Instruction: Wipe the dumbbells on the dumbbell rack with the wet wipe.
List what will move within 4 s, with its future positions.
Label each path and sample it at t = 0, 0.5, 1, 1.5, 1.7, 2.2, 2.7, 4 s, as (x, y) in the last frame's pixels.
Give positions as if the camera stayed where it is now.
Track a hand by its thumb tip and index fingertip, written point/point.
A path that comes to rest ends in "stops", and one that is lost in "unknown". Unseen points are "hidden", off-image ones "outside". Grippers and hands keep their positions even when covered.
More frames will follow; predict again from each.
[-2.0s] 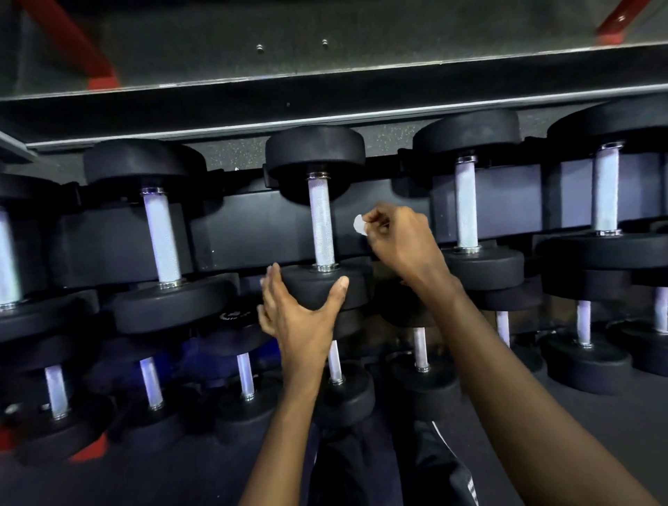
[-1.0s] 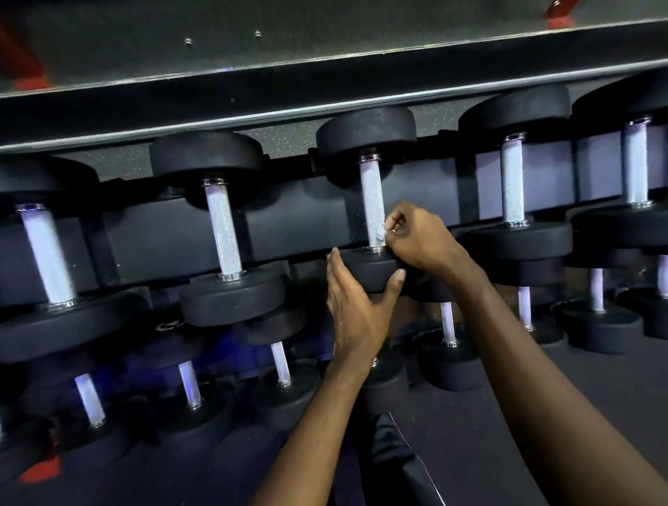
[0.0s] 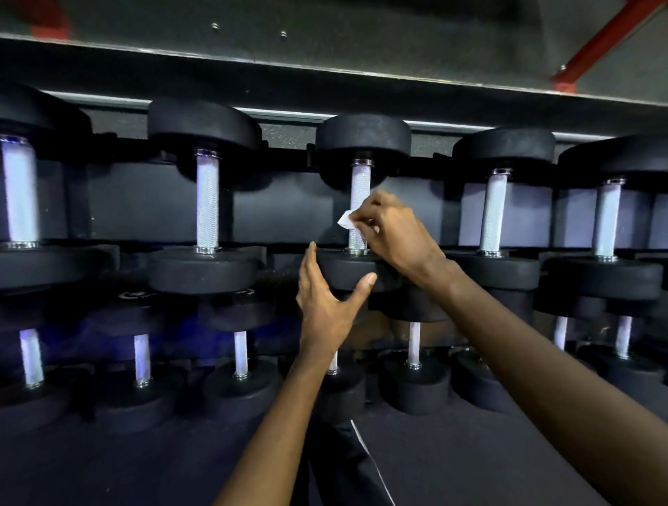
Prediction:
white wet wipe: (349, 220) (345, 234) (346, 199) (357, 180) (368, 183) (349, 209) (371, 211) (369, 239)
right hand: (355, 230)/(351, 228) (355, 234)/(360, 236) (360, 200)/(356, 196) (365, 183)/(358, 174) (368, 175)/(373, 174) (369, 196)/(350, 191) (370, 207)/(361, 206) (373, 241)/(369, 236)

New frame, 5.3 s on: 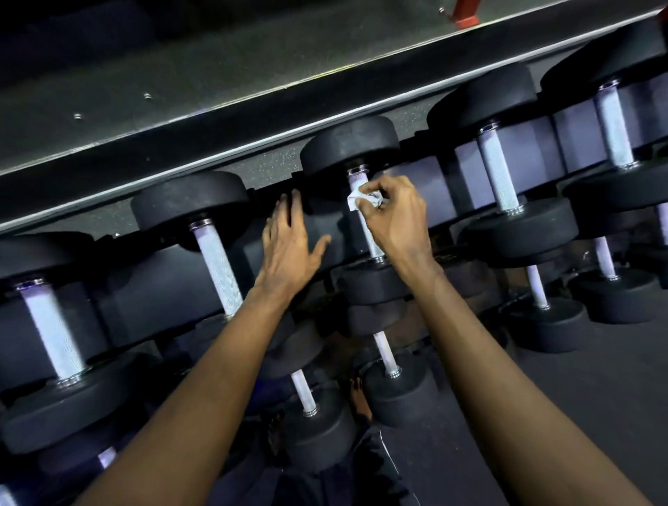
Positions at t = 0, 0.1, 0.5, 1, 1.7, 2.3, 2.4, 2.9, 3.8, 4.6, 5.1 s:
white wet wipe: (362, 199) (362, 199) (368, 186) (371, 190) (354, 218) (366, 248) (363, 241) (379, 236) (357, 201) (368, 198) (380, 228)
left hand: (327, 233)/(294, 189) (331, 240)/(297, 201) (333, 238)/(303, 211) (331, 238)/(301, 214) stops
right hand: (364, 202)/(365, 193) (363, 198)/(365, 194) (369, 187)/(369, 191) (368, 189)/(364, 186) (353, 211)/(359, 210) (364, 236)/(370, 237) (365, 235)/(371, 236) (382, 239)/(384, 233) (367, 198)/(371, 200) (376, 199)/(377, 200) (386, 229)/(382, 223)

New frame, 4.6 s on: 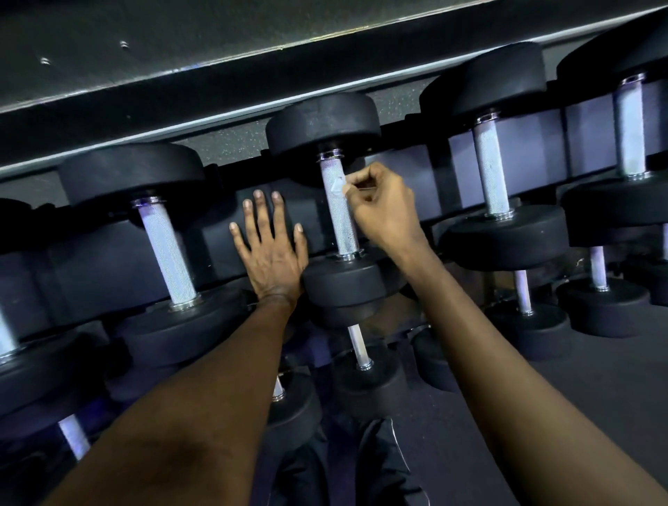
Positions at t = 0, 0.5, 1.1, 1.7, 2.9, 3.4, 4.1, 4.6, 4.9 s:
white wet wipe: (340, 188) (353, 221) (356, 232) (348, 216) (340, 173) (401, 163) (491, 161) (486, 170) (487, 172)
left hand: (291, 227)/(267, 198) (289, 227)/(265, 198) (288, 227)/(264, 199) (288, 226)/(264, 200) (289, 227)/(266, 199) (286, 223)/(279, 202) (424, 180)/(395, 146) (429, 176)/(390, 145) (431, 176)/(388, 145)
right hand: (350, 190)/(350, 190) (359, 223)/(355, 217) (360, 233)/(346, 232) (348, 224)/(330, 218) (336, 179)/(327, 167) (416, 159)/(421, 152) (502, 162)/(504, 154) (486, 172)/(485, 162) (494, 172)/(484, 161)

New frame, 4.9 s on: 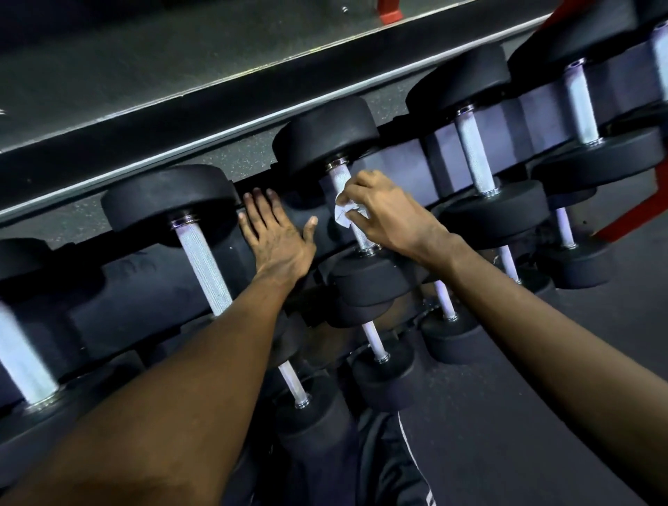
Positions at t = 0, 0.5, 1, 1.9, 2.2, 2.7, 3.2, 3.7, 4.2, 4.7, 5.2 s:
white wet wipe: (347, 212) (350, 222) (354, 227) (336, 198) (344, 185) (347, 184) (341, 183) (352, 184) (359, 208) (371, 228) (373, 226)
left hand: (309, 217)/(263, 193) (312, 233)/(272, 211) (315, 233)/(270, 213) (315, 237)/(271, 215) stops
right hand: (352, 212)/(342, 202) (352, 216)/(345, 215) (355, 227)/(357, 227) (337, 192)/(330, 183) (350, 178)/(351, 176) (349, 183)/(346, 178) (352, 185)/(343, 178) (356, 181)/(357, 181) (359, 205)/(354, 203) (379, 221)/(374, 213) (373, 229)/(364, 225)

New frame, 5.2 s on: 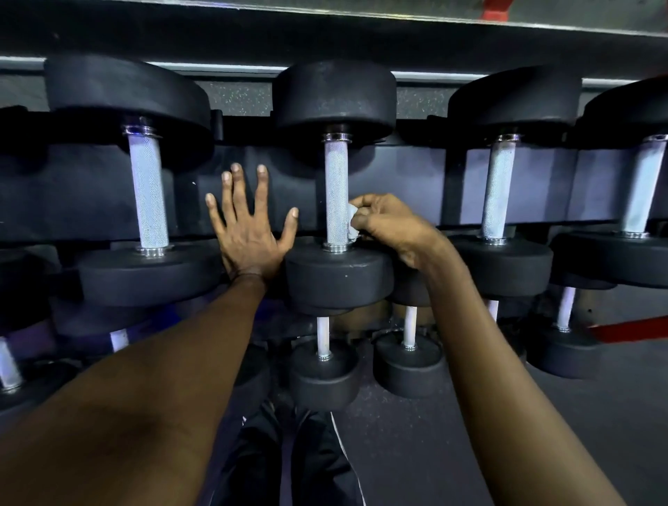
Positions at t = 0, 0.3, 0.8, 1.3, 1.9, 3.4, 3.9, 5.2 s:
white wet wipe: (353, 223) (352, 225) (350, 222) (348, 170) (344, 165) (510, 165) (515, 160) (490, 164)
left hand: (286, 208)/(252, 170) (286, 206)/(252, 170) (285, 207)/(252, 171) (286, 208)/(254, 172) (284, 206)/(252, 171) (434, 202)/(409, 162) (441, 216)/(414, 157) (442, 211)/(413, 156)
right hand: (352, 226)/(343, 219) (360, 226)/(347, 217) (350, 221)/(326, 206) (351, 158)/(345, 162) (345, 152)/(346, 156) (523, 169)/(515, 160) (528, 158)/(522, 152) (507, 166)/(501, 165)

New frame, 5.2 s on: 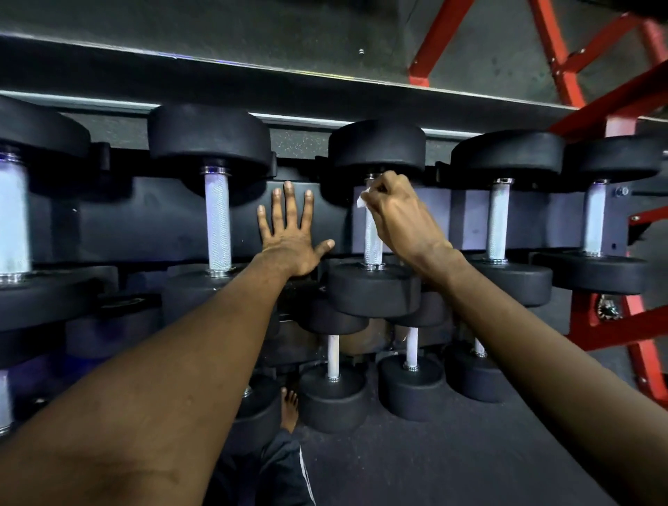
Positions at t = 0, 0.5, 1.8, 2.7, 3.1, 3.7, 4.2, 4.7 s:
white wet wipe: (363, 198) (361, 222) (373, 252) (383, 248) (384, 237) (382, 193) (361, 237) (384, 246)
left hand: (333, 240)/(305, 191) (333, 240)/(305, 190) (334, 247)/(309, 194) (348, 242)/(307, 197) stops
right hand: (376, 200)/(373, 199) (380, 227)/(372, 226) (378, 255)/(370, 249) (385, 243)/(388, 243) (390, 235)/(388, 231) (378, 205)/(380, 192) (380, 237)/(361, 230) (385, 245)/(387, 245)

